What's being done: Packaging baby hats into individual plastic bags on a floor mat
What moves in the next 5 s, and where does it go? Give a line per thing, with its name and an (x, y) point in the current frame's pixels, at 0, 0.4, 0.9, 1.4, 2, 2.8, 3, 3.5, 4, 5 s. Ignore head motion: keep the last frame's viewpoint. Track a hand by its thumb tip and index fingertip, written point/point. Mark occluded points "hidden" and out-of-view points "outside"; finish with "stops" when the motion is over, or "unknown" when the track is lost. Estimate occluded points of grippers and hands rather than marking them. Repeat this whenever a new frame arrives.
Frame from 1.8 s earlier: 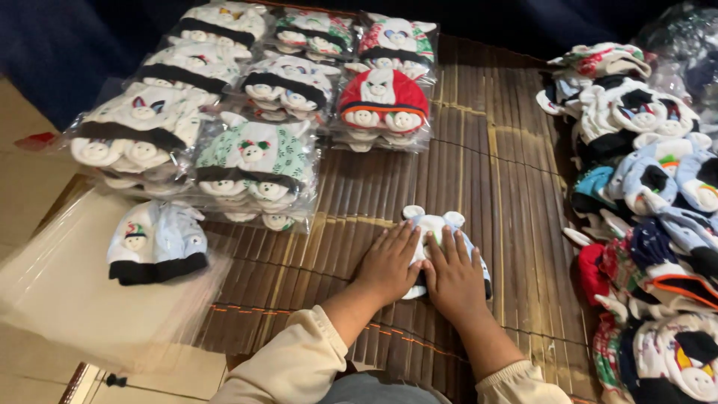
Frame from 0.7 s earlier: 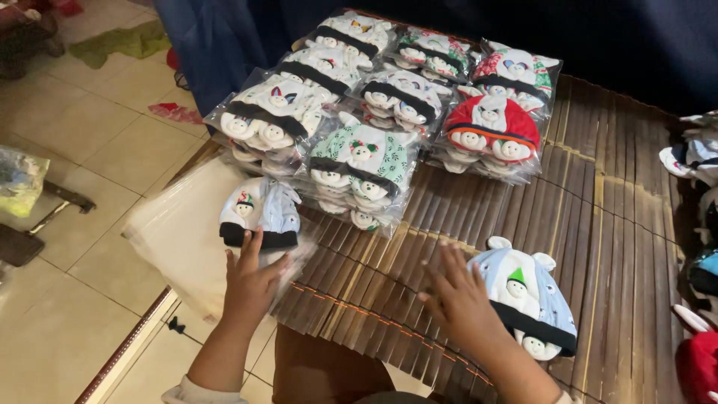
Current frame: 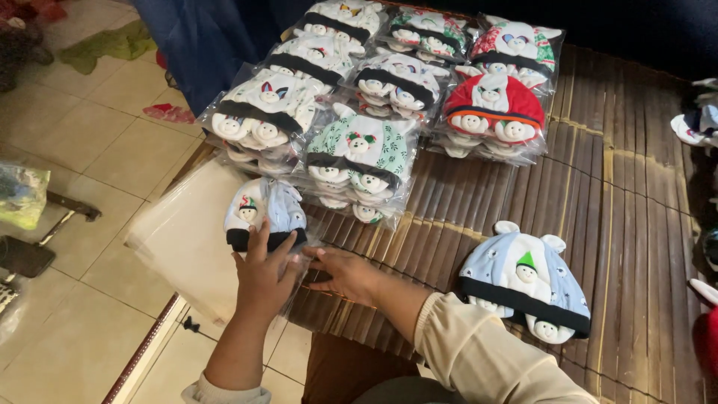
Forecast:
light blue baby hat set with green-capped face: (525, 281) (525, 281) (525, 281) (525, 281) (535, 295) (607, 324) (609, 324) (611, 325) (613, 324) (614, 301)
clear plastic bag: (224, 245) (284, 278) (396, 288) (436, 295) (440, 294) (506, 287) (509, 280) (507, 268) stops
left hand: (298, 258)/(299, 238) (303, 259)/(299, 232) (397, 282)/(390, 245) (448, 297)/(456, 262) (443, 308)/(460, 274) (539, 317)/(532, 287) (544, 314)/(542, 286) (576, 315)/(579, 299) (560, 318)/(603, 320) (585, 324)/(602, 315)
right hand: (321, 252)/(305, 249) (363, 255)/(345, 256) (483, 270)/(462, 276) (587, 301)/(602, 306) (576, 317)/(595, 309) (640, 325)/(674, 329) (639, 327)/(677, 330) (638, 327)/(679, 337) (640, 327)/(683, 334) (589, 344)/(622, 313)

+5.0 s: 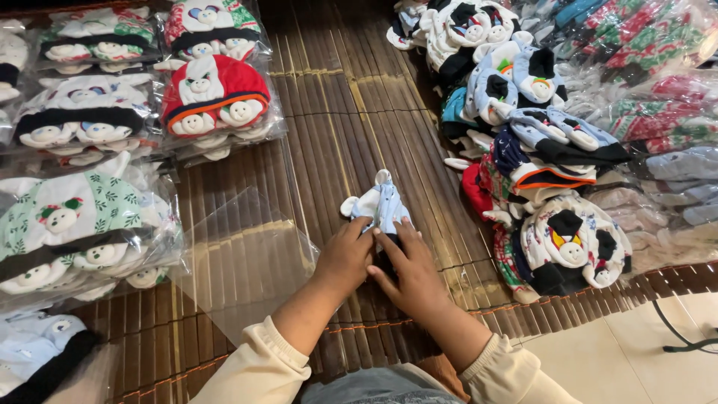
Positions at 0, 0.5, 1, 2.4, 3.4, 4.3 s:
light blue baby hat set with green-capped face: (380, 213) (377, 220) (375, 221) (347, 272) (309, 263) (319, 227)
clear plastic bag: (256, 264) (255, 271) (261, 276) (238, 261) (265, 257) (287, 243)
left hand: (371, 246)/(377, 230) (334, 310)/(321, 270) (299, 333)/(294, 294) (293, 293)/(289, 261) (329, 302)/(327, 254) (358, 294)/(362, 247)
right hand: (370, 267)/(375, 229) (386, 257)/(372, 236) (394, 258)/(384, 235) (391, 288)/(376, 272) (357, 299)/(345, 273) (368, 275)/(370, 251)

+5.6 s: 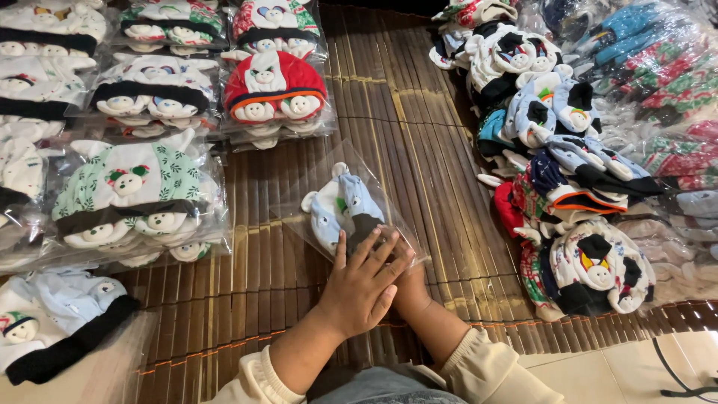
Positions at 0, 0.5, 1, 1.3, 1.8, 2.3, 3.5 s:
light blue baby hat set with green-capped face: (346, 211) (343, 207) (344, 212) (345, 213) (344, 212) (340, 215) (325, 206)
clear plastic bag: (350, 215) (349, 213) (349, 219) (349, 220) (346, 219) (343, 220) (332, 212)
right hand: (372, 252)/(380, 230) (375, 264)/(377, 239) (361, 271)/(359, 241) (351, 270)/(342, 239) (344, 270)/(333, 238) (340, 269)/(327, 243) (324, 254)/(318, 226)

